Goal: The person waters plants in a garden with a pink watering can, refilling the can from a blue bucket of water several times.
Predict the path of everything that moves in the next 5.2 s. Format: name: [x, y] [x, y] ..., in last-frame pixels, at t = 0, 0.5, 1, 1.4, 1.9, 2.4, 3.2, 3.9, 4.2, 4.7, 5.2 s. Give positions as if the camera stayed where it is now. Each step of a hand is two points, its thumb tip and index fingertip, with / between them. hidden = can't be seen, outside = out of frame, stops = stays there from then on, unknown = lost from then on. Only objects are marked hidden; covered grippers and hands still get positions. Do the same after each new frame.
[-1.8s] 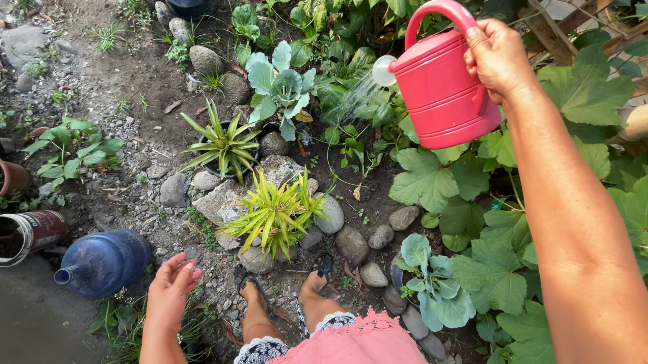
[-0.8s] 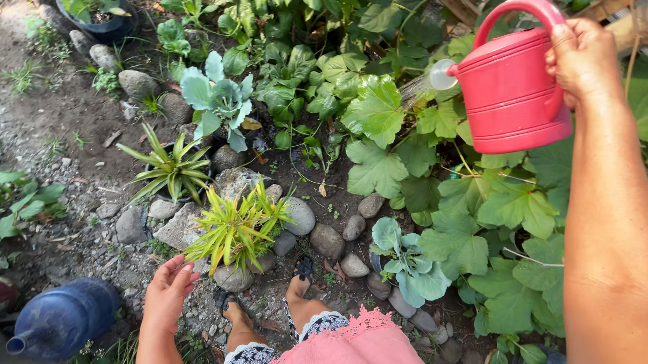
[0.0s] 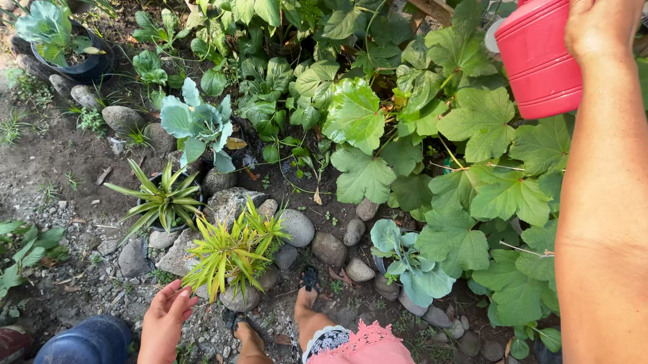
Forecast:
pink watering can: [542, 59] [524, 64] [508, 69] [496, 73] [465, 153] [468, 288] outside outside outside outside [394, 311]
left hand: [184, 293]/[179, 283] [190, 290]/[185, 280] [181, 303]/[175, 294] [185, 295]/[180, 284] [184, 289]/[182, 274] [174, 316]/[175, 299] [241, 352]/[237, 331] outside/[282, 346] outside/[285, 348] outside/[287, 351] outside

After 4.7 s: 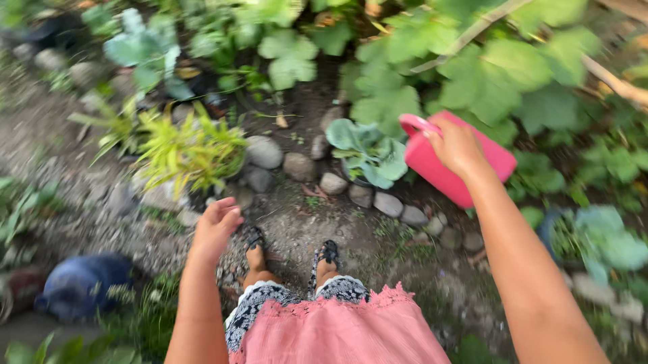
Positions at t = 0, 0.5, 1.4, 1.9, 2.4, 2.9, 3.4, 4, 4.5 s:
pink watering can: [456, 162] [323, 147] outside outside outside outside outside outside outside
left hand: [236, 211]/[233, 201] [115, 225]/[114, 217] outside outside outside outside outside outside outside
right hand: [427, 133]/[430, 125] [333, 119]/[332, 125] outside outside outside outside outside outside outside

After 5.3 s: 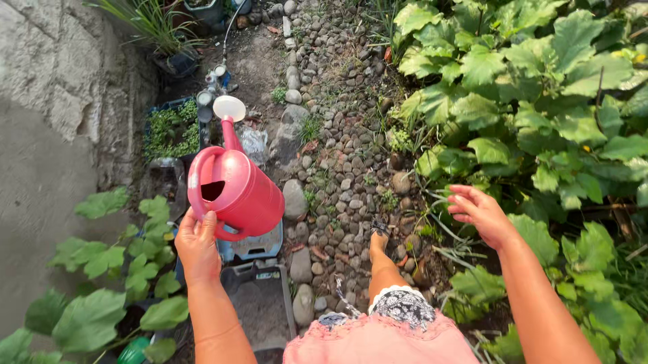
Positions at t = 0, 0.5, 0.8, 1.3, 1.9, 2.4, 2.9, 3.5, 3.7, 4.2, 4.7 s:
pink watering can: [239, 195] [243, 82] [252, 9] outside outside outside outside outside outside outside outside
left hand: [212, 214]/[204, 201] [217, 87]/[215, 84] [223, 16]/[223, 15] outside outside outside outside outside outside outside outside
right hand: [459, 197]/[453, 188] [384, 60]/[381, 59] [376, 15]/[373, 18] outside outside outside outside outside outside outside outside

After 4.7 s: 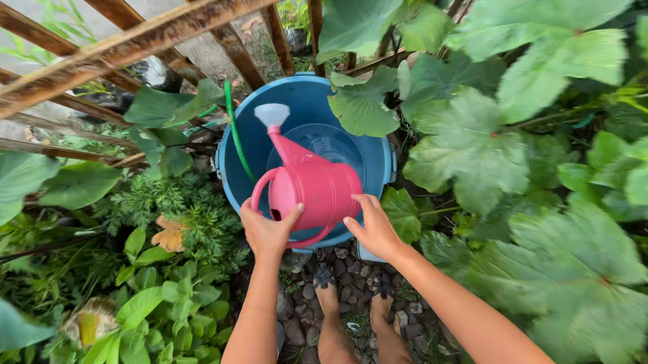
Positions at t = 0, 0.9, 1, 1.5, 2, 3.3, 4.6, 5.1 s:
pink watering can: [315, 194] [328, 187] [330, 188] [336, 186] stops
left hand: [301, 209]/[251, 200] [324, 189]/[292, 177] [327, 190]/[295, 177] [333, 189]/[305, 174] [330, 192]/[306, 179] [334, 191]/[305, 170] stops
right hand: [347, 220]/[354, 196] [358, 183]/[366, 175] stops

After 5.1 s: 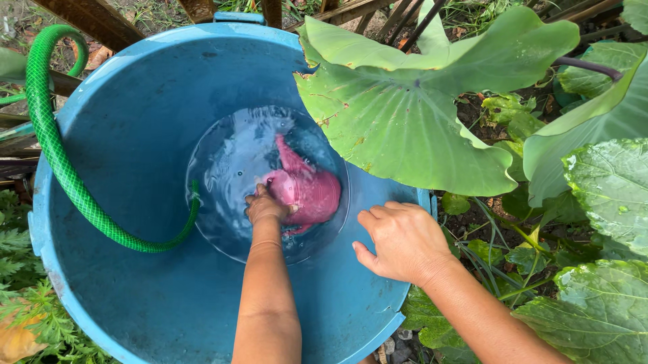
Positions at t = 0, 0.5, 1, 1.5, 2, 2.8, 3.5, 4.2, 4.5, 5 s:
pink watering can: [304, 195] [302, 196] [303, 196] [284, 235] outside outside outside outside outside outside
left hand: [297, 210]/[254, 180] [295, 209]/[253, 182] [292, 210]/[251, 191] [292, 235]/[291, 235] outside unknown
right hand: [358, 246]/[373, 229] [358, 247]/[374, 230] [359, 247]/[374, 229] [344, 269]/[350, 248] outside outside outside outside outside outside

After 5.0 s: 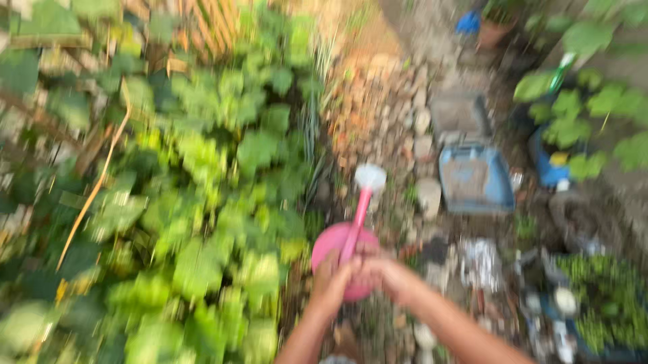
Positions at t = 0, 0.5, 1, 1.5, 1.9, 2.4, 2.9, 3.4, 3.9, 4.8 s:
pink watering can: [345, 260] [360, 140] [401, 37] outside outside outside outside outside outside outside
left hand: [356, 258]/[357, 255] [368, 133]/[367, 140] [406, 29]/[400, 39] outside outside outside outside outside outside outside
right hand: [358, 262]/[348, 251] [375, 131]/[371, 134] [402, 31]/[399, 16] outside outside outside outside outside outside outside

